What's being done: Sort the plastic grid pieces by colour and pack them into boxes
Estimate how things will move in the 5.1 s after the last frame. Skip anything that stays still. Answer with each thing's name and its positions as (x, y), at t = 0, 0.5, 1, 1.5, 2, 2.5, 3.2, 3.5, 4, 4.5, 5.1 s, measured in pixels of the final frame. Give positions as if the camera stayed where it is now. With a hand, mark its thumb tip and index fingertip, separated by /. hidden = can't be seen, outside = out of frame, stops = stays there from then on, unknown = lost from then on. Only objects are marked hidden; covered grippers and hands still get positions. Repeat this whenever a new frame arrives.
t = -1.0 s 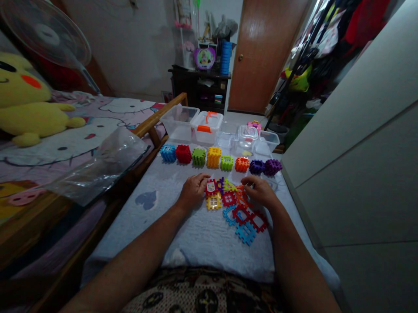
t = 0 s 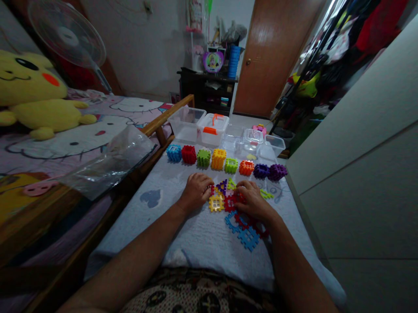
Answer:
red square window piece: (211, 190) (216, 192) (214, 193) (220, 194) (207, 192) (206, 192) (189, 157) (188, 150) (189, 147) hidden hidden
red square grid piece: (230, 203) (229, 195) (221, 193) (222, 192) (208, 190) (207, 189) (188, 154) (188, 147) stops
left hand: (210, 189)/(214, 188) (211, 190)/(216, 191) (223, 202)/(221, 186) (222, 201)/(224, 187) (204, 197)/(212, 187) (205, 198)/(208, 188) (189, 164)/(192, 153) (184, 153)/(188, 145) (184, 153)/(190, 146) (186, 153)/(194, 141) (232, 236)/(242, 219)
right hand: (236, 203)/(234, 196) (237, 197)/(238, 196) (231, 197)/(231, 194) (242, 189)/(241, 190) (242, 190)/(241, 191) (241, 190)/(240, 191) (240, 191)/(240, 193) (241, 190)/(240, 192) (241, 190)/(241, 192) (242, 190)/(242, 191) (251, 188)/(247, 187)

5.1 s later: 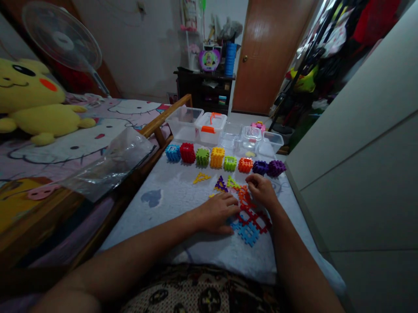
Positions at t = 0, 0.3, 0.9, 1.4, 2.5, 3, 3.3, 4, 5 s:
yellow square grid piece: (213, 197) (213, 197) (209, 194) (206, 186) (204, 187) (206, 170) (218, 150) stops
blue square frame piece: (234, 223) (227, 216) (214, 202) (212, 197) (209, 200) (209, 200) (209, 200) (209, 200) (212, 204)
blue square grid piece: (249, 234) (251, 242) (231, 225) (215, 213) stops
red arch frame piece: (245, 215) (240, 210) (232, 203) (220, 199) stops
red square frame piece: (261, 223) (261, 223) (244, 214) (233, 212) stops
left hand: (233, 232)/(242, 215) (254, 261)/(262, 237) (230, 235)/(242, 226) (205, 210)/(209, 209) (200, 195)/(205, 183) (200, 181)/(207, 167) (212, 156)/(221, 145) (213, 155)/(221, 147) (220, 222)/(222, 191)
right hand: (251, 184)/(246, 183) (251, 184)/(246, 183) (252, 183)/(249, 182) (235, 201)/(233, 202) (228, 203)/(224, 199) (235, 192)/(231, 189) (236, 191)/(234, 189) (236, 191)/(233, 189) (226, 208)/(222, 195)

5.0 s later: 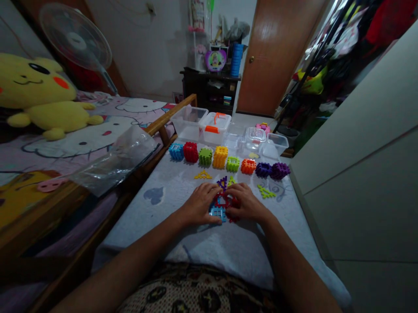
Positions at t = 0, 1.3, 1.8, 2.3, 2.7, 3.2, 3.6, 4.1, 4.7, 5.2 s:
blue square frame piece: (213, 204) (209, 198) (203, 190) (203, 197) stops
blue square grid piece: (218, 213) (217, 218) (217, 218) (217, 218) (219, 220) (201, 193) stops
red arch frame piece: (221, 200) (222, 201) (225, 193) (231, 197) stops
left hand: (220, 223)/(223, 191) (209, 200)/(211, 195) (200, 189)/(202, 188) (205, 203)/(205, 198) (221, 233)/(223, 215) (202, 200)/(204, 184) (205, 203)/(206, 189) (203, 201)/(203, 193) (203, 204)/(202, 190) (200, 203)/(199, 192)
right hand: (227, 210)/(223, 196) (222, 209)/(220, 196) (228, 196)/(224, 196) (233, 189)/(229, 190) (236, 186)/(233, 187) stops

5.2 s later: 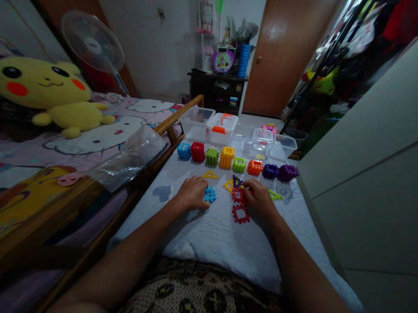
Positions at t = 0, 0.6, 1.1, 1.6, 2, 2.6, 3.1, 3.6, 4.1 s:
blue square frame piece: (209, 197) (208, 196) (207, 196) (183, 149) (184, 146) (185, 146) hidden hidden hidden
blue square grid piece: (209, 195) (208, 195) (207, 194) (182, 146) stops
left hand: (207, 203)/(205, 192) (207, 203)/(208, 190) (206, 202)/(209, 190) (180, 154)/(182, 143) (181, 149)/(184, 142) (181, 149)/(187, 143) (181, 149)/(189, 138) (226, 198)/(233, 189) (234, 199)/(239, 193)
right hand: (245, 188)/(241, 189) (245, 188)/(241, 189) (244, 188)/(241, 189) (245, 188)/(242, 189) (247, 188)/(244, 188) (248, 187)/(245, 187) (250, 187)/(246, 187) (255, 187)/(251, 186) (261, 190)/(253, 186)

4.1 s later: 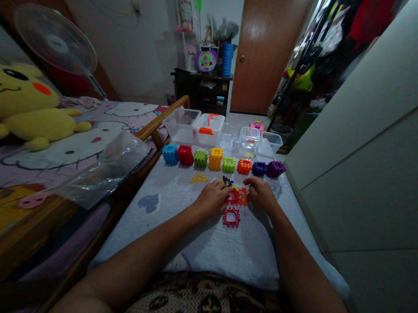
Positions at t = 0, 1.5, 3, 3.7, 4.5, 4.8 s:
red arch frame piece: (232, 197) (221, 204) (214, 202) (216, 202) (211, 200) (192, 172)
red square frame piece: (231, 217) (231, 217) (211, 218) (215, 201) (211, 198) (192, 171)
left hand: (226, 201)/(231, 193) (213, 209)/(218, 204) (216, 231)/(209, 211) (219, 207)/(214, 197) (214, 206)/(210, 196) (192, 180)/(192, 169)
right hand: (252, 188)/(243, 185) (244, 189)/(238, 187) (243, 190)/(238, 188) (243, 189)/(238, 188) (225, 203)/(221, 189) (230, 197)/(226, 188)

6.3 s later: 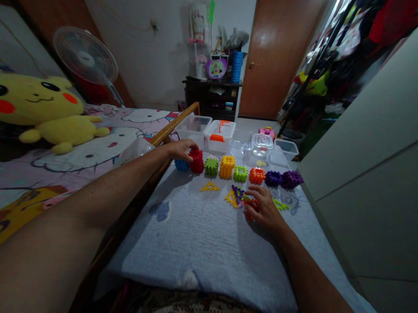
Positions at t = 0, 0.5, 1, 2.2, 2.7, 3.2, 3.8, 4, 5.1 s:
purple triangle piece: (237, 193) (237, 193) (239, 198) hidden hidden (226, 206) (220, 198) (218, 198) (213, 198)
lime green triangle piece: (246, 199) (246, 199) (246, 199) (231, 198) (239, 199) (238, 210) (233, 200) stops
lime green triangle piece: (281, 205) (281, 205) (281, 205) (281, 205) (276, 203) (267, 199) (236, 203) (236, 207) (233, 206)
yellow triangle piece: (231, 198) (231, 198) hidden (222, 212) (221, 214) stops
left hand: (191, 160)/(197, 153) (200, 160)/(206, 146) (233, 205)/(246, 195) (224, 200)/(229, 195) (231, 199)/(236, 200) (228, 210)/(234, 205) (220, 197)/(223, 196) (217, 195)/(218, 192) (208, 185)/(211, 183)
right hand: (247, 204)/(244, 195) (257, 197)/(254, 189) (266, 196)/(258, 191) (288, 196)/(282, 194) (274, 208)/(274, 201) (265, 203)/(264, 198) (233, 204)/(233, 200) (232, 208)/(233, 200) (244, 209)/(243, 208)

